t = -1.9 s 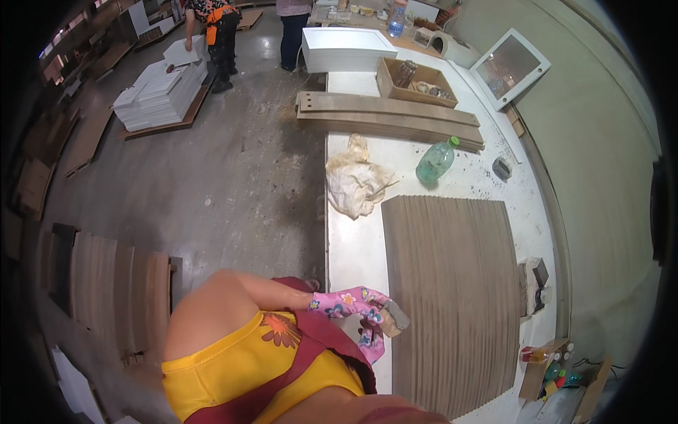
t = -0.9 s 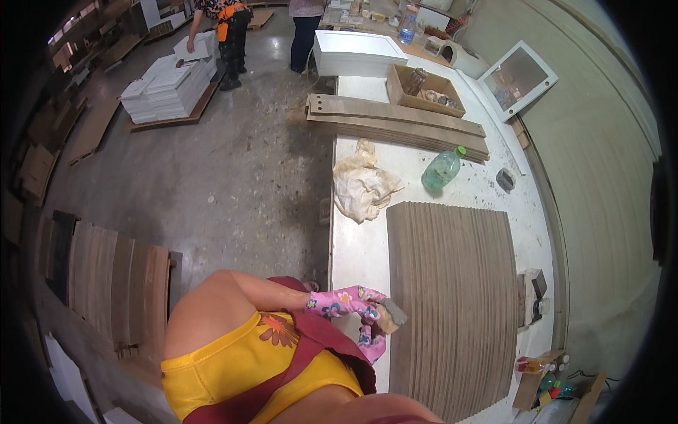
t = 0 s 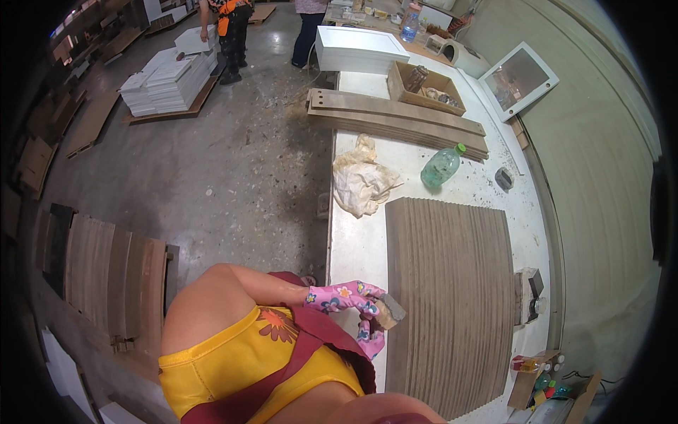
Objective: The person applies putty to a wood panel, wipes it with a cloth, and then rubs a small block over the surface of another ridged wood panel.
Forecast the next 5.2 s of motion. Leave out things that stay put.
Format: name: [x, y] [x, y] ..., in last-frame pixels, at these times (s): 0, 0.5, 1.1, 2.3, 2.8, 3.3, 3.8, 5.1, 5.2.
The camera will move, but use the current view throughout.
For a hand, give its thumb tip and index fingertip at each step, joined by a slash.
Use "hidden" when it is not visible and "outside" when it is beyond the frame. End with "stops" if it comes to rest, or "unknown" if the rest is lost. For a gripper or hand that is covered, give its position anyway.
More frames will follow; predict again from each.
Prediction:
small gray and yellow sanding block: [390, 312] [389, 312] [403, 266] [399, 315] [408, 338] [405, 330] [421, 313] [424, 329] [428, 328]
left hand: [375, 310]/[382, 307] [376, 314]/[389, 306] [393, 272]/[407, 250] [389, 317]/[398, 306] [389, 282]/[421, 263] [391, 275]/[427, 264] [391, 278]/[427, 261] [393, 229]/[396, 187] [394, 231]/[398, 190]
right hand: [365, 322]/[369, 320] [364, 321]/[366, 322] [377, 321]/[388, 309] [395, 323]/[405, 317] [411, 349]/[416, 337] [408, 339]/[418, 322] [410, 321]/[434, 310] [426, 333]/[438, 332] [426, 328]/[441, 331]

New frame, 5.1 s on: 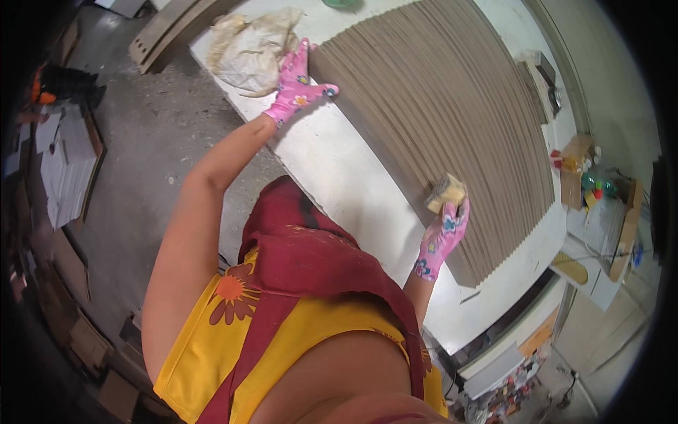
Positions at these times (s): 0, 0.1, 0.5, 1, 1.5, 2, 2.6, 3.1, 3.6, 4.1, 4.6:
small gray and yellow sanding block: [446, 194] [450, 192] [380, 127] [525, 164] [488, 102] [390, 80] [368, 75] [337, 78] [328, 62] [317, 67] [386, 15]
left hand: [338, 88]/[304, 40] [341, 89]/[311, 41] [346, 96]/[321, 45] [341, 98]/[315, 47] [333, 99]/[311, 48] [334, 96]/[313, 47] [336, 91]/[317, 48] [339, 91]/[319, 48] [337, 89]/[314, 44] [335, 86]/[307, 50] [332, 87]/[308, 52]
right hand: [451, 203]/[463, 188] [447, 197]/[467, 185] [382, 144]/[388, 115] [517, 157]/[529, 154] [484, 106]/[493, 100] [401, 85]/[407, 75] [377, 85]/[371, 58] [351, 85]/[345, 59] [337, 72]/[331, 45] [332, 73]/[321, 49] [390, 24]/[388, 4]

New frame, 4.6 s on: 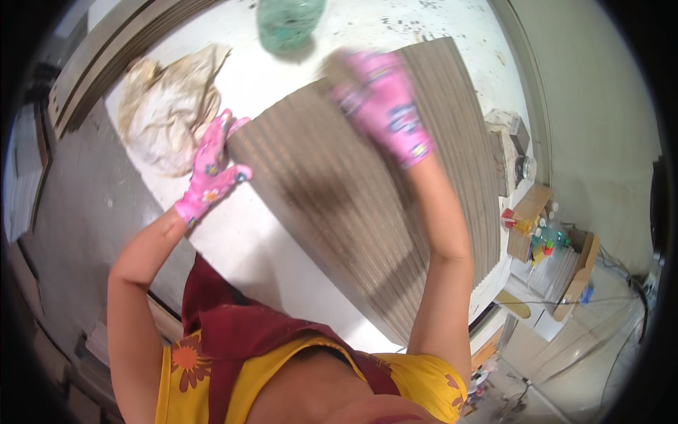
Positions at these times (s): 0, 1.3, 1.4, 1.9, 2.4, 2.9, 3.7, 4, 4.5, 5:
small gray and yellow sanding block: [338, 70] [473, 44] [456, 37] [483, 114] [498, 191] [510, 255] [371, 134] [404, 155] [486, 282] [397, 106]
left hand: [253, 174]/[230, 113] [248, 177]/[223, 113] [248, 176]/[221, 112] [234, 163]/[213, 109] [225, 137]/[206, 94] [238, 152]/[215, 111] [253, 156]/[236, 107] [230, 165]/[227, 127] [188, 135]/[176, 105] [210, 136]/[201, 103]
right hand: [341, 84]/[344, 54] [466, 43]/[483, 45] [448, 39]/[466, 40] [478, 118]/[489, 121] [491, 196]/[497, 196] [504, 256]/[503, 257] [364, 147]/[391, 114] [390, 172]/[416, 148] [483, 279]/[488, 285] [384, 121]/[387, 120]

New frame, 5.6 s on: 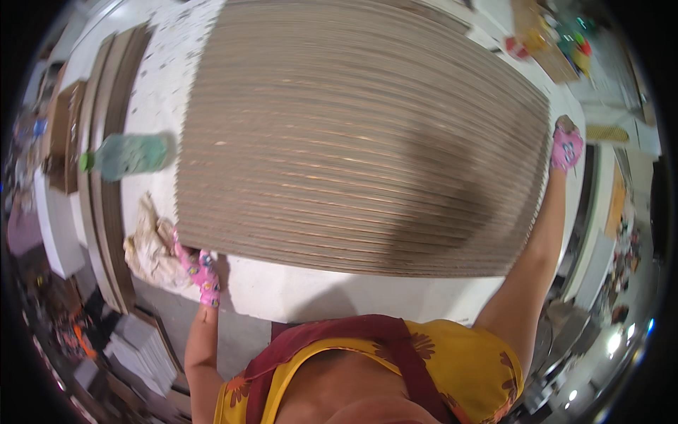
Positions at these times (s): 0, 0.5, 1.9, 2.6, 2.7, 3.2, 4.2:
small gray and yellow sanding block: [565, 125] [230, 110] [228, 69] [178, 98] [228, 30] [491, 60] [562, 159]
right hand: [559, 118]/[568, 127] [259, 117]/[255, 107] [225, 79]/[224, 57] [194, 107]/[195, 89] [233, 48]/[238, 32] [485, 62]/[500, 56] [553, 149]/[559, 153]

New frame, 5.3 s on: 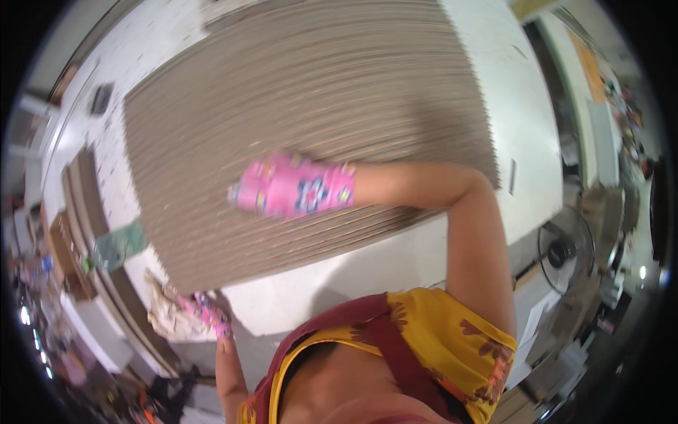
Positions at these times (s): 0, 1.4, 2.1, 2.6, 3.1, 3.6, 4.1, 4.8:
small gray and yellow sanding block: [237, 194] [218, 73] [217, 189] [299, 145] [213, 279] [487, 172] [361, 217] [450, 160]
left hand: [205, 289]/[179, 291] [209, 283]/[183, 280] [209, 276]/[180, 274] [209, 273]/[181, 271] [200, 277]/[177, 275] [195, 280]/[174, 276] [267, 269]/[226, 280] [277, 262]/[233, 280]
right hand: [271, 201]/[254, 186] [207, 96]/[207, 63] [222, 203]/[211, 169] [286, 161]/[289, 124] [221, 285]/[204, 265] [477, 176]/[497, 159] [373, 224]/[378, 193] [440, 174]/[441, 156]

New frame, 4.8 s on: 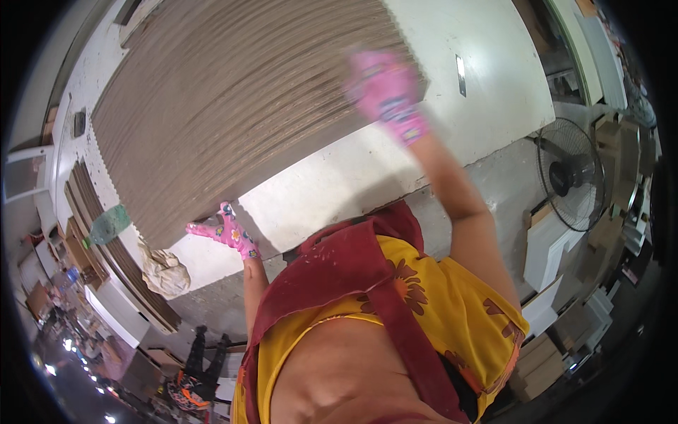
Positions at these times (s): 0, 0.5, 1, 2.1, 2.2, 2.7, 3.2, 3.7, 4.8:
small gray and yellow sanding block: [355, 70] [195, 199] [408, 18] outside outside outside [202, 183] [196, 139] [167, 36]
right hand: [344, 87]/[345, 68] [213, 195]/[198, 185] [391, 32]/[401, 14] outside outside outside [211, 161]/[209, 156] [212, 133]/[192, 123] [168, 52]/[159, 35]

